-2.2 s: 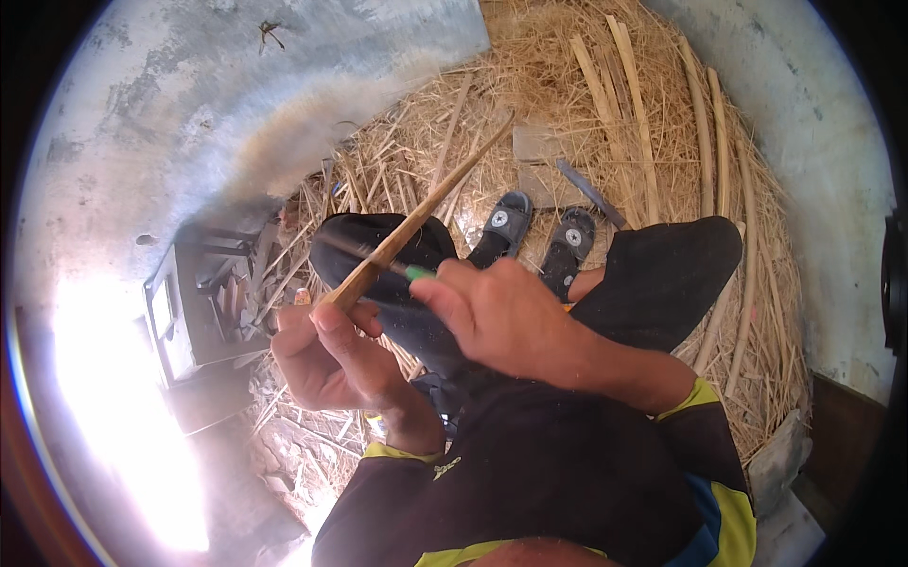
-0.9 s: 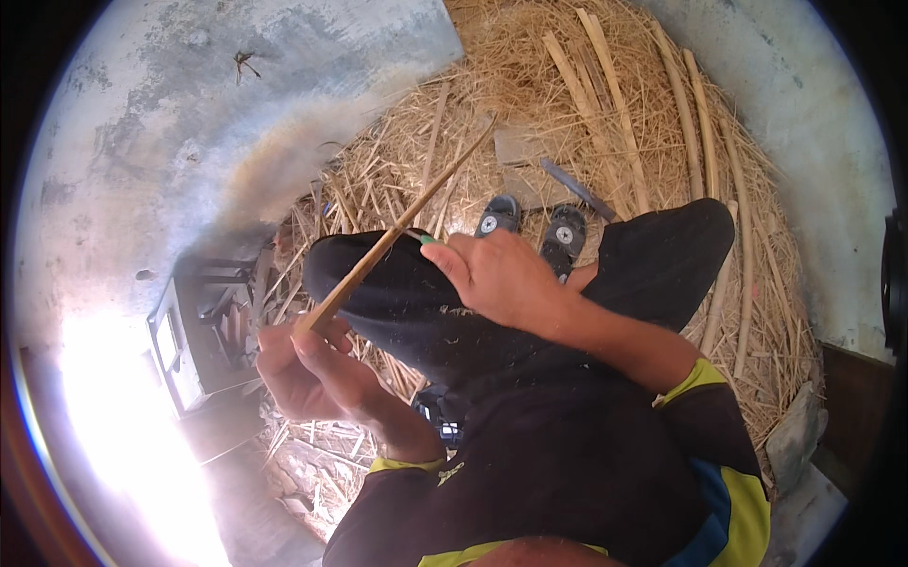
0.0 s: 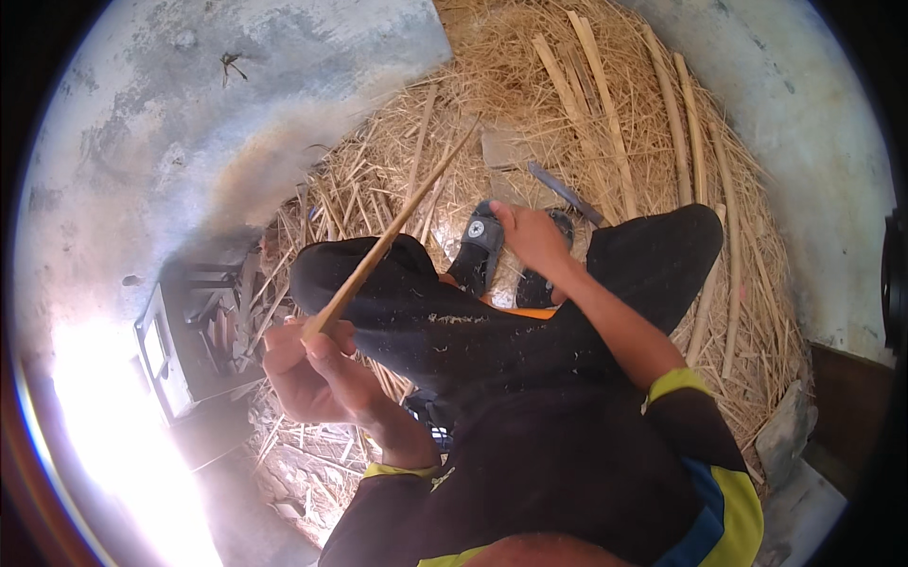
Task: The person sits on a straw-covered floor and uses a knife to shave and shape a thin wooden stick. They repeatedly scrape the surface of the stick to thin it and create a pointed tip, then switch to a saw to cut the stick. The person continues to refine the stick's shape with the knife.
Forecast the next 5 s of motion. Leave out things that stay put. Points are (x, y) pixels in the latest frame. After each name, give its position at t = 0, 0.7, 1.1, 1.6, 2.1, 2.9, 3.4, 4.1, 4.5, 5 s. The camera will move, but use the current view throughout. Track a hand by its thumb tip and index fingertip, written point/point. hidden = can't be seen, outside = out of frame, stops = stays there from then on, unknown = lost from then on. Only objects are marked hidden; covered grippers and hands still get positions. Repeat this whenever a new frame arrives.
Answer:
thin wooden stick: (396, 225) (421, 223) (411, 228) (392, 242) (415, 229) (425, 230) (403, 246) (444, 199) (400, 227) (383, 278)
green-handled knife: (490, 203) (424, 267) (476, 206) (521, 213) (482, 186) (462, 177) (570, 180) (480, 168) (550, 182) (466, 246)
left hand: (310, 344)/(321, 331) (378, 306)/(364, 301) (351, 321)/(348, 315) (300, 387)/(304, 359) (328, 354)/(328, 331) (378, 320)/(369, 315) (321, 346)/(333, 339) (383, 284)/(380, 287) (283, 356)/(301, 332) (227, 543)/(226, 490)
right hand: (498, 208)/(512, 227) (426, 285)/(459, 281) (482, 218)/(503, 233) (526, 205)/(536, 219) (475, 182)/(501, 202) (461, 191)/(492, 199) (570, 178)/(576, 182) (480, 177)/(504, 189) (552, 187)/(556, 199) (474, 262)/(484, 271)

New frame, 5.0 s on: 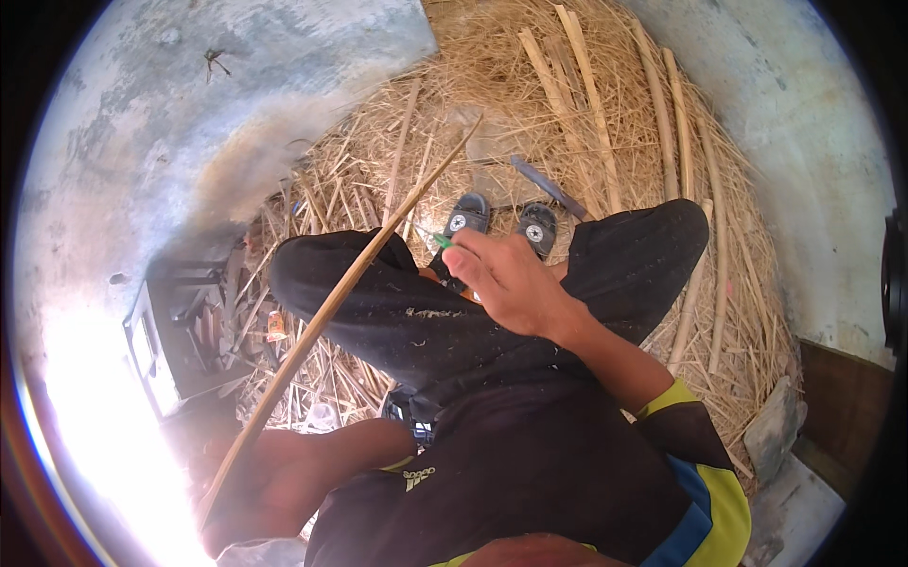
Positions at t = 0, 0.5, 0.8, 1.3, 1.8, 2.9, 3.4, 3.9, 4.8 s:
thin wooden stick: (355, 272) (347, 340) (345, 344) (342, 358) (343, 403) (392, 322) (391, 332) (396, 275) (379, 303)
green-handled knife: (440, 240) (410, 305) (431, 265) (458, 250) (376, 409) (545, 260) (555, 259) (589, 248) (562, 240)
left hand: (206, 535)/(205, 482) outside/(208, 518) (217, 566)/(208, 512) (225, 562)/(218, 518) (224, 563)/(197, 514) outside/(193, 523) (161, 508)/(156, 482) (149, 513)/(150, 432) (204, 551)/(199, 476)
right hand: (447, 255)/(459, 265) (422, 335)/(443, 327) (430, 288)/(462, 289) (457, 266)/(481, 271) (392, 451)/(411, 418) (545, 278)/(548, 276) (554, 274)/(553, 279) (587, 263)/(579, 275) (566, 259)/(555, 272)

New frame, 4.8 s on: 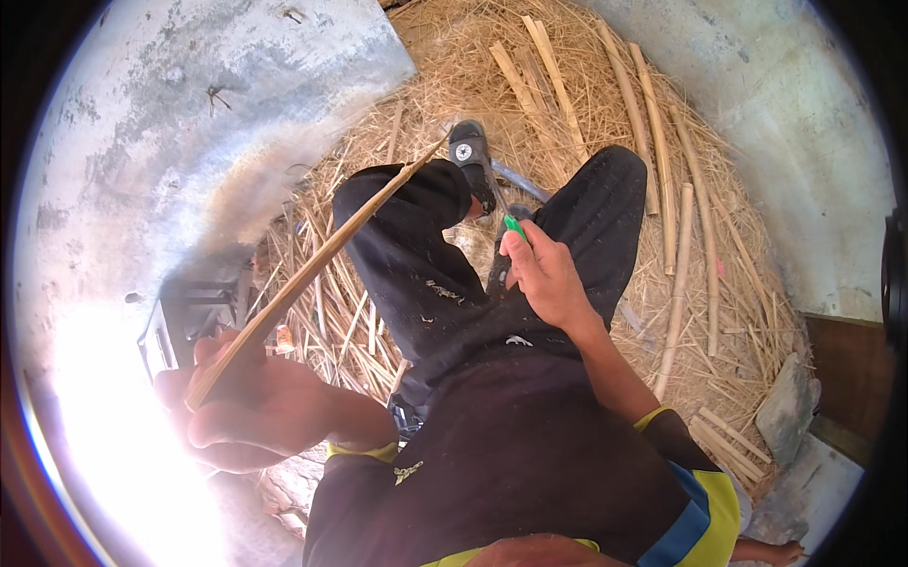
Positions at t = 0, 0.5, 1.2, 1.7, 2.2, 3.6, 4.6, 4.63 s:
thin wooden stick: (329, 249) (414, 252) (368, 267) (371, 274) (354, 269) (350, 259) (331, 284) (328, 285)
green-handled knife: (509, 220) (514, 223) (508, 234) (441, 283) (433, 261) (448, 230) (364, 317) (363, 316)
left hand: (181, 424)/(195, 377) (208, 362)/(223, 361) (195, 399)/(196, 404) (237, 409)/(256, 384) (211, 388)/(216, 371) (229, 393)/(234, 360) (237, 400)/(241, 376) (242, 402)/(242, 377)
right hand: (511, 235)/(510, 251) (513, 241)/(512, 247) (507, 254)/(503, 256) (449, 296)/(464, 290) (444, 284)/(467, 277) (436, 256)/(453, 253) (380, 328)/(400, 313) (372, 343)/(391, 326)

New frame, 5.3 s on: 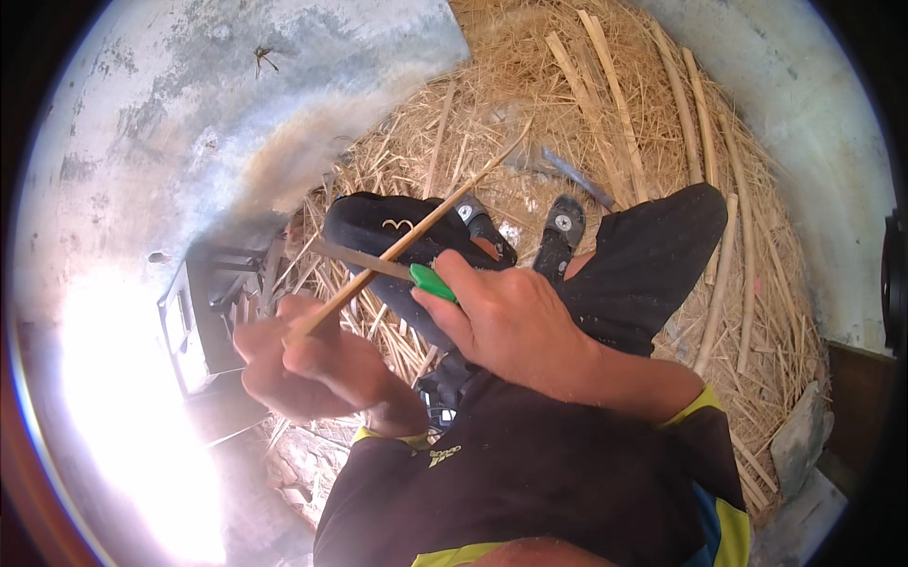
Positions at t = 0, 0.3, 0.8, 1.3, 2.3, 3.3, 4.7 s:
green-handled knife: (416, 274) (483, 221) (423, 259) (467, 223) (443, 276) (444, 259) (468, 230)
left hand: (288, 364)/(296, 327) (269, 344)/(292, 336) (262, 333)/(304, 332) (244, 352)/(278, 326) (308, 366)/(302, 308) (313, 357)/(309, 301) (311, 332)/(318, 297)
right hand: (429, 305)/(457, 293) (485, 242)/(502, 239) (445, 274)/(465, 269) (473, 239)/(492, 237) (449, 317)/(468, 301) (446, 286)/(475, 280) (478, 250)/(498, 252)

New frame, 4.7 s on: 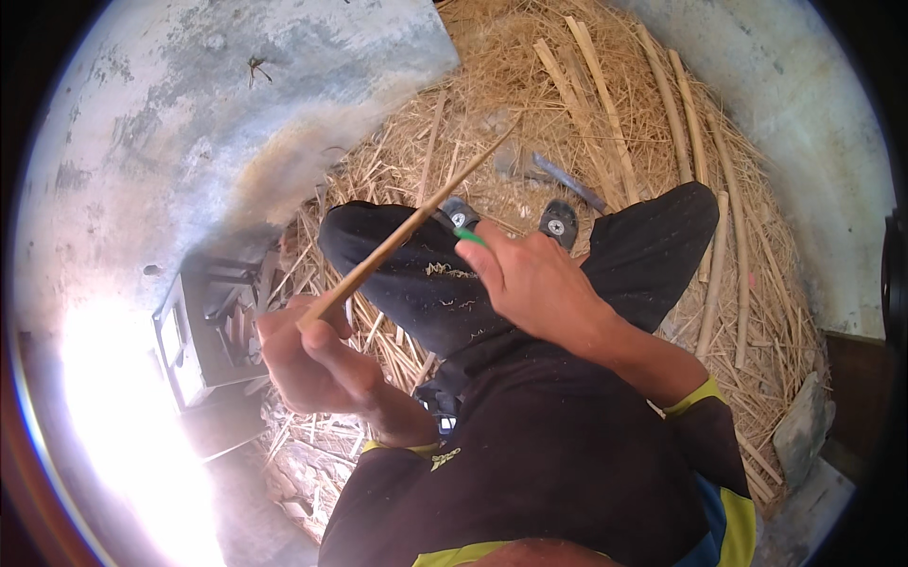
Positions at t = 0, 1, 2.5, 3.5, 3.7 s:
thin wooden stick: (414, 221) (426, 215) (423, 215) (396, 231) (409, 227)
green-handled knife: (460, 232) (474, 224) (471, 206) (427, 243) (466, 229)
left hand: (309, 333)/(315, 301) (320, 327)/(321, 290) (309, 323)/(320, 293) (302, 315)/(314, 288) (312, 319)/(320, 285)
right hand: (471, 252)/(491, 253) (476, 240)/(497, 238) (476, 223)/(487, 214) (438, 268)/(463, 266) (469, 245)/(490, 243)

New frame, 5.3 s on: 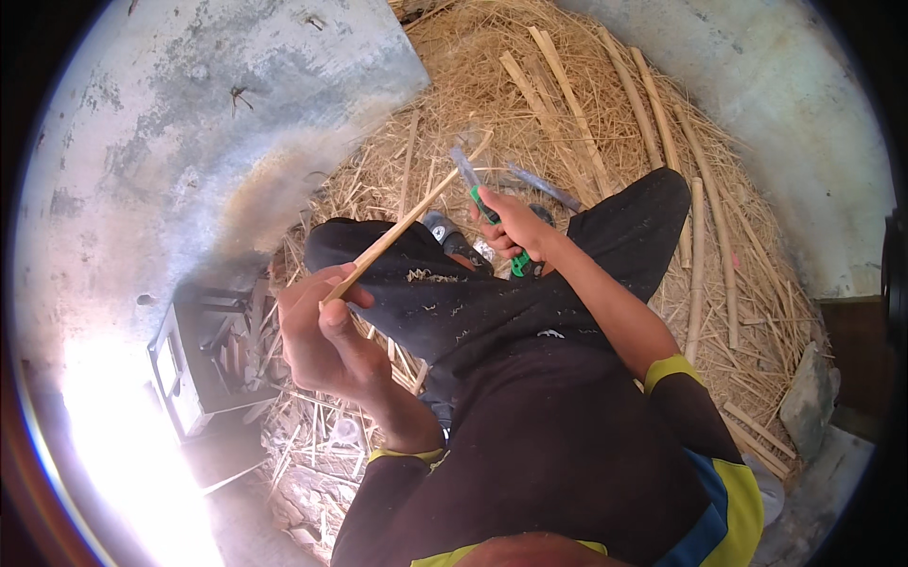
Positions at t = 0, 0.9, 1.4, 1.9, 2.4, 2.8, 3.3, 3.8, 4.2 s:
thin wooden stick: (411, 215) (409, 204) (395, 213) (401, 193) (407, 183) (403, 181) (407, 185) (398, 184) (408, 176)
green-handled knife: (477, 194) (427, 236) (450, 222) (444, 224) (457, 195) (465, 182) (428, 230) (424, 229) (447, 203)
left hand: (323, 304)/(325, 277) (321, 315)/(318, 274) (311, 298)/(319, 274) (308, 292)/(315, 263) (295, 298)/(297, 267) (287, 283)/(296, 258) (315, 289)/(317, 260) (317, 287)/(317, 258) (313, 281)/(315, 255)
right hand: (478, 195)/(480, 224) (438, 250)/(461, 249) (461, 240)/(475, 232) (455, 234)/(467, 228) (458, 208)/(472, 203) (467, 197)/(481, 195) (433, 247)/(448, 242) (437, 245)/(457, 238) (443, 227)/(459, 225)

